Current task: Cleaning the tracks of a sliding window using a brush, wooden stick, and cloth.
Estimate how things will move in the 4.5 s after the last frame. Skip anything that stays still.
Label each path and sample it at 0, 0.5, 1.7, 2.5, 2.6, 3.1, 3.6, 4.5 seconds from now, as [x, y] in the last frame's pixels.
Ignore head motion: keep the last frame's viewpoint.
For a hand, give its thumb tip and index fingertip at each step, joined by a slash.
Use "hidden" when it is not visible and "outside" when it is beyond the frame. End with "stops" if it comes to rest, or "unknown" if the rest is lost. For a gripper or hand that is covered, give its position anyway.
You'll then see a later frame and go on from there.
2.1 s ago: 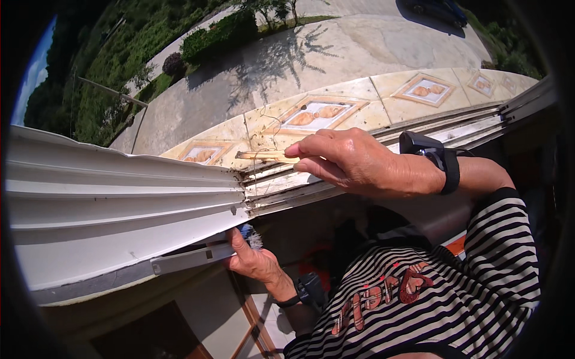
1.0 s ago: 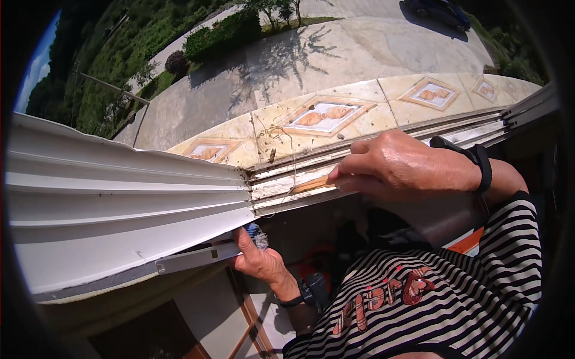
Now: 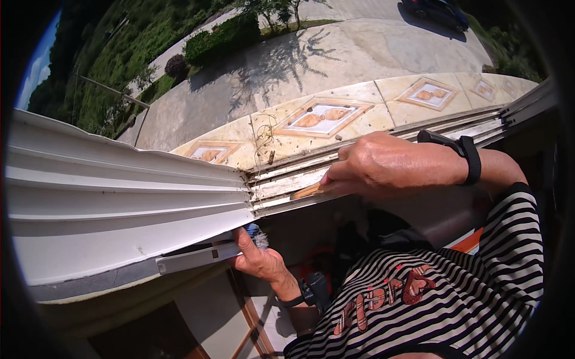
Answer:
wooden stick: [310, 190] [364, 173] [350, 138] [383, 223] [388, 210] [422, 221] [369, 263] [407, 235]
blue and white scrub brush: [234, 235] [231, 237] [230, 233] [281, 240] [264, 249] [295, 311] [364, 232] [522, 129]
flat white crevice brush: [201, 257] [199, 260] [198, 253] [273, 259] [260, 268] [290, 317] [341, 244] [375, 277]
left hand: [235, 229]/[225, 221] [233, 229]/[229, 219] [236, 226]/[227, 218] [318, 235]/[304, 225] [311, 241]/[297, 231] [309, 311]/[306, 311] [378, 255]/[367, 237] [409, 258]/[394, 251]
right hand: [339, 194]/[337, 184] [401, 171]/[392, 159] [379, 135]/[368, 114] [411, 234]/[394, 211] [414, 225]/[399, 207] [440, 223]/[430, 210] [385, 249]/[361, 221] [513, 126]/[513, 120]

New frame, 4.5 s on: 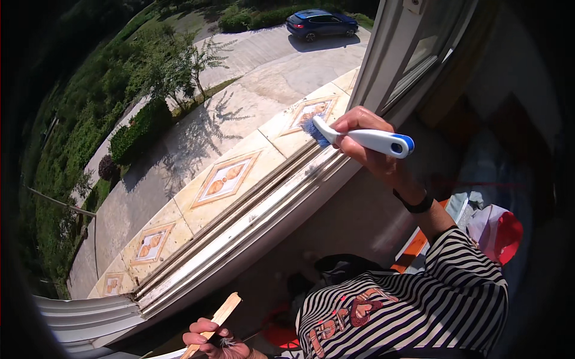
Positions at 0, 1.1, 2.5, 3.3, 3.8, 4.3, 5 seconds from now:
wooden stick: [212, 325] outside outside outside outside outside [213, 344]
blue and white scrub brush: [361, 138] [173, 234] [131, 253] [109, 231] [148, 165] [161, 225] [245, 319]
flat white crevice brush: [172, 355] outside outside outside outside outside outside
left hand: [208, 344]/[206, 337] outside outside outside outside/[182, 358] outside [220, 351]/[215, 322]
right hand: [340, 148]/[339, 139] [182, 262]/[177, 258] [130, 261]/[130, 256] [113, 244]/[111, 240] [144, 196]/[147, 190] [157, 241]/[160, 235] [241, 335]/[219, 315]

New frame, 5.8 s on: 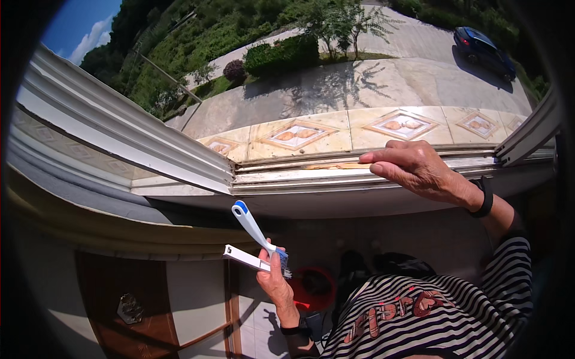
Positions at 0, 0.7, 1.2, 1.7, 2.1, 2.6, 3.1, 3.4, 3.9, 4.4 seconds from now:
wooden stick: [340, 165] [268, 163] [256, 160] [273, 164] [267, 157] [268, 170] [262, 146] [266, 172] [262, 164] [251, 160]
blue and white scrub brush: [259, 235] [216, 257] [210, 247] [206, 247] [206, 248] [206, 251] [204, 253] [204, 250] [208, 242] [207, 243]
flat white crevice brush: [251, 260] [217, 279] [210, 269] [207, 268] [207, 269] [206, 273] [204, 275] [204, 271] [205, 264] [206, 264]
left hand: [277, 254]/[269, 243] [230, 270]/[227, 262] [223, 260]/[221, 253] [220, 259]/[220, 253] [220, 261]/[220, 255] [220, 265]/[218, 258] [219, 268]/[217, 260] [218, 265]/[218, 257] [221, 256]/[222, 251] [220, 257]/[219, 250]
right hand: [377, 170]/[368, 161] [284, 166]/[297, 161] [280, 166]/[278, 157] [293, 168]/[294, 164] [288, 163]/[289, 157] [287, 176]/[290, 171] [282, 164]/[283, 156] [283, 176]/[285, 171] [281, 171]/[285, 167] [267, 165]/[269, 160]

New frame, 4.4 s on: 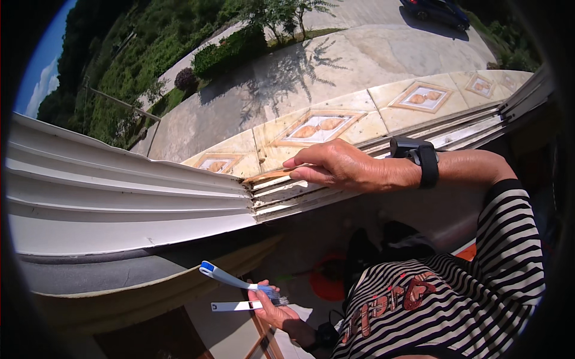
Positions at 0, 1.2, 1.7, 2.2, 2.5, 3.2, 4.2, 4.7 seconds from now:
wooden stick: [272, 175] [278, 191] [288, 186] [301, 188] [278, 191] [280, 205] [287, 188] [278, 183]
right hand: [298, 176]/[294, 168] [312, 186]/[309, 179] [319, 184]/[317, 177] [328, 183]/[328, 175] [310, 191]/[308, 183] [313, 209]/[323, 199] [321, 186]/[310, 180] [311, 184]/[308, 178]

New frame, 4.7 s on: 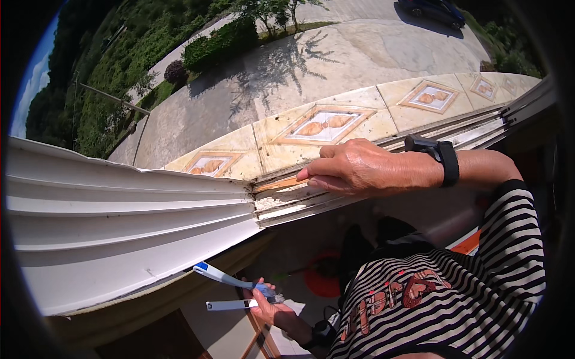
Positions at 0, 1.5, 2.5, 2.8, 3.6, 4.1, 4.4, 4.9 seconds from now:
wooden stick: [282, 184] [310, 116] [312, 189] [312, 192] [293, 206] [295, 196] [406, 78] [483, 127]
blue and white scrub brush: [230, 280] [233, 278] [235, 276] [236, 280] [234, 281] [236, 274] [238, 279] [248, 276]
flat white crevice brush: [239, 304] [241, 301] [240, 299] [242, 303] [243, 305] [246, 301] [247, 303] [232, 283]
left hand: [253, 290]/[245, 282] [254, 288]/[245, 280] [254, 286]/[246, 278] [254, 289]/[246, 281] [253, 292]/[252, 284] [260, 286]/[254, 277] [261, 292]/[251, 280] [267, 285]/[254, 273]
right hand: [319, 185]/[314, 178] [337, 117]/[326, 108] [354, 190]/[340, 182] [367, 194]/[350, 183] [350, 211]/[327, 198] [345, 200]/[331, 186] [421, 88]/[415, 79] [500, 136]/[495, 127]

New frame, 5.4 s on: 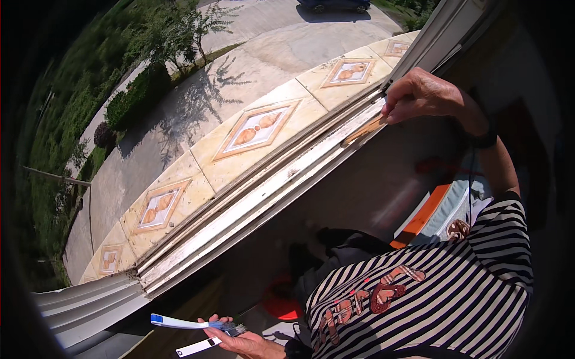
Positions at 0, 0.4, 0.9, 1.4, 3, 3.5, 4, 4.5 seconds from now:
wooden stick: [365, 131] [267, 205] [218, 166] [391, 91] [395, 90] [394, 91] [405, 94] [402, 96]
left hand: [204, 327]/[205, 316] [215, 340]/[205, 329] [207, 329]/[195, 320] [211, 312]/[189, 302] [212, 297]/[190, 288] [201, 299]/[188, 288] [206, 292]/[192, 281] [207, 302]/[193, 289]
right hand: [391, 123]/[388, 114] [302, 197]/[303, 185] [262, 169]/[254, 155] [415, 93]/[414, 89] [415, 92]/[415, 90] [415, 86]/[420, 85] [427, 89]/[429, 91] [418, 93]/[418, 90]

